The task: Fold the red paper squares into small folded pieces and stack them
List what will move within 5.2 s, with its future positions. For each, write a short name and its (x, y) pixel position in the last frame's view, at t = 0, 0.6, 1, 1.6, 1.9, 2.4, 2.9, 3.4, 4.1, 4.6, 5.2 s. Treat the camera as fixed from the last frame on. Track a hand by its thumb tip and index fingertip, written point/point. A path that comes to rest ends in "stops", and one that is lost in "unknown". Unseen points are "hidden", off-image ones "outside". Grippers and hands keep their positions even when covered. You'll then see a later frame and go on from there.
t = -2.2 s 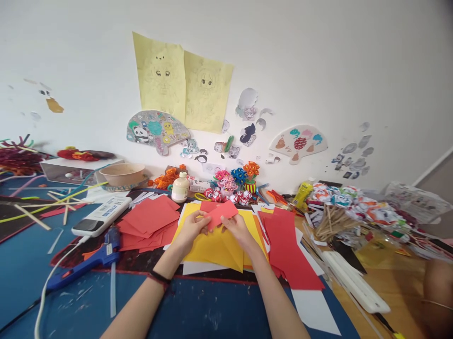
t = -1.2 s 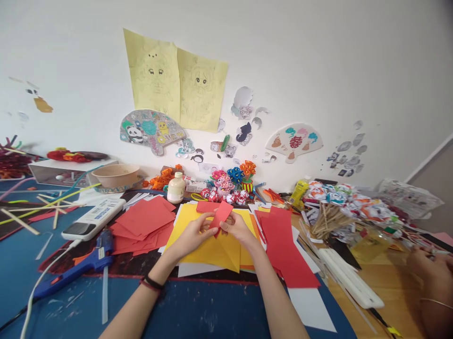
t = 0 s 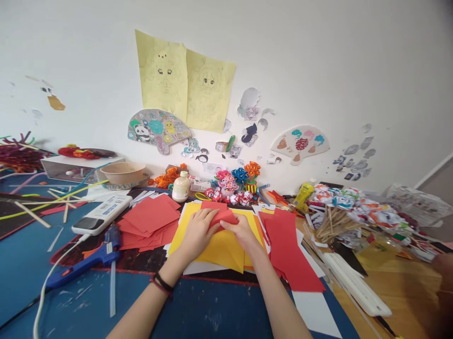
red paper square: (224, 218) (217, 233) (222, 227) (210, 240) (213, 242) (203, 217) (217, 244) (225, 232) (220, 214) (218, 227) (217, 246)
left hand: (220, 222)/(221, 211) (217, 221)/(218, 225) (210, 221)/(210, 229) (208, 214)/(204, 222) (211, 216)/(207, 224) (188, 201)/(188, 207) (215, 230)/(209, 236) (205, 229)/(201, 237) (222, 223)/(220, 211) unknown
right hand: (222, 221)/(220, 216) (222, 219)/(222, 222) (229, 215)/(230, 218) (214, 226)/(212, 230) (215, 226)/(214, 231) (220, 218)/(216, 216) (221, 227)/(222, 232) (233, 218)/(235, 226) (231, 211)/(225, 203) (227, 216)/(222, 216) (222, 224)/(218, 228)

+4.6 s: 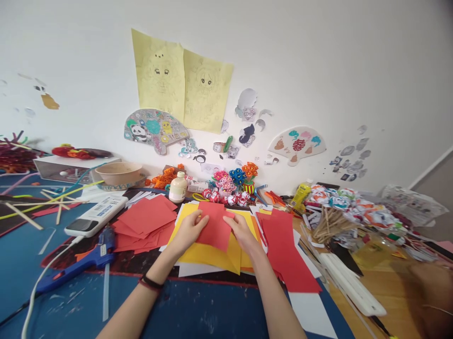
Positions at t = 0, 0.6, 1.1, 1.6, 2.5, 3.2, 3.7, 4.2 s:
red paper square: (214, 229) (213, 248) (214, 245) (211, 233) (210, 227) (211, 217) (218, 221) (210, 217)
right hand: (224, 217)/(218, 218) (218, 225)/(215, 229) (218, 221)/(215, 224) (219, 222)/(215, 220) (221, 220)/(219, 221) (223, 217)/(219, 216) (220, 221)/(217, 220) (217, 226)/(216, 225)

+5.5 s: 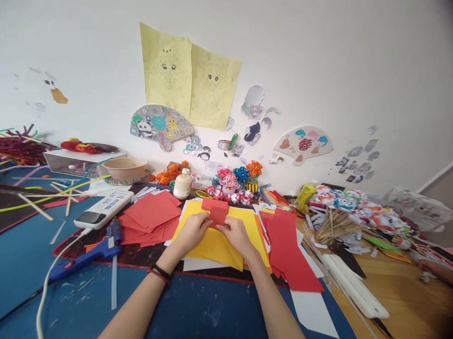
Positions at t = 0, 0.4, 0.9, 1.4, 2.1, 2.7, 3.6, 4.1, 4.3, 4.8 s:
red paper square: (218, 216) (211, 203) (213, 195) (211, 200) (223, 197) stops
red paper square: hidden hidden hidden (163, 199) (210, 209) (222, 213) (214, 212) (211, 227) stops
left hand: (210, 220)/(206, 227) (211, 212)/(209, 220) (181, 208)/(183, 207) (171, 212)/(169, 212) (207, 208)/(206, 209) (219, 223)/(222, 225) (221, 217)/(219, 214) (219, 212)/(219, 213) stops

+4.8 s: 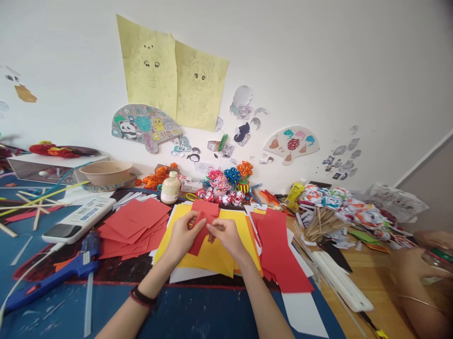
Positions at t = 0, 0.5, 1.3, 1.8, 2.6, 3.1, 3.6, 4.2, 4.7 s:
red paper square: (199, 234) (199, 234) (201, 241) (203, 236) (206, 228) (209, 222) (206, 222) (204, 248) (215, 222)
left hand: (205, 219)/(206, 219) (206, 220)/(205, 221) (199, 216)/(193, 229) (201, 218)/(199, 228) (204, 222)/(196, 234) (203, 221)/(198, 234) (196, 218)/(191, 230) (207, 228)/(204, 235) (203, 219)/(202, 227)
right hand: (208, 224)/(209, 234) (207, 226)/(208, 234) (206, 229)/(210, 238) (210, 226)/(213, 236) (216, 221)/(217, 230) (221, 217)/(221, 226) (218, 219)/(215, 224) (209, 225)/(214, 235) (229, 212)/(227, 216)

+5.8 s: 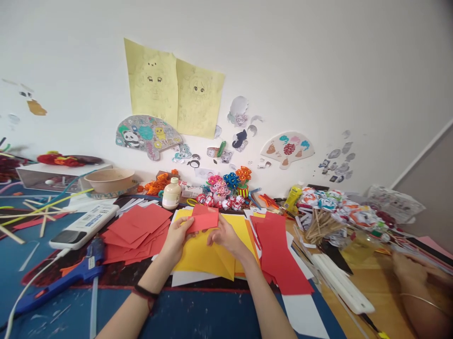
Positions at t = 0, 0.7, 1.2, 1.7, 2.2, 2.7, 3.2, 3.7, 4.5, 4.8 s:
red paper square: (203, 222) (209, 229) (214, 225) (209, 234) (215, 237) (208, 228) (194, 228) (209, 223) (208, 239) (203, 248)
left hand: (197, 217)/(196, 220) (205, 224)/(207, 221) (210, 230)/(210, 212) (210, 227)/(209, 230) (204, 231)/(205, 238) (199, 218)/(200, 224) (182, 211)/(184, 217) (201, 219)/(201, 221) unknown
right hand: (212, 236)/(209, 213) (218, 225)/(212, 224) (220, 220)/(215, 217) (215, 222)/(216, 218) (221, 221)/(222, 227) (219, 220)/(217, 223) (213, 233)/(212, 240) (209, 228)/(208, 215) (216, 226)/(211, 228) (212, 230)/(209, 234)

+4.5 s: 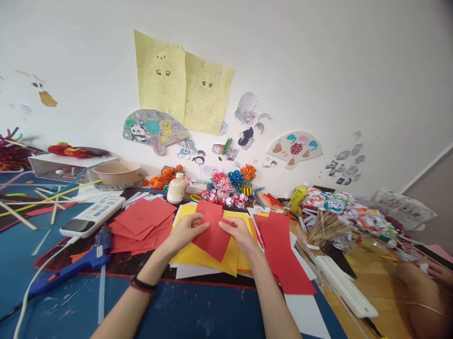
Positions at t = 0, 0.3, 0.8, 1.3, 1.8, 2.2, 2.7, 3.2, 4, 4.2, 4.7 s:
red paper square: (213, 234) (208, 243) (207, 249) (211, 241) (207, 238) (207, 237) (208, 236) (210, 225) (221, 227) (220, 225) (213, 225)
right hand: (221, 222)/(216, 224) (218, 226)/(214, 230) (214, 226)/(213, 238) (216, 223)/(212, 226) (218, 226)/(216, 230) (218, 226)/(215, 228) (219, 224)/(215, 227) (215, 227)/(212, 227) (219, 225)/(217, 222) (220, 222)/(218, 225) (213, 226)/(211, 226)

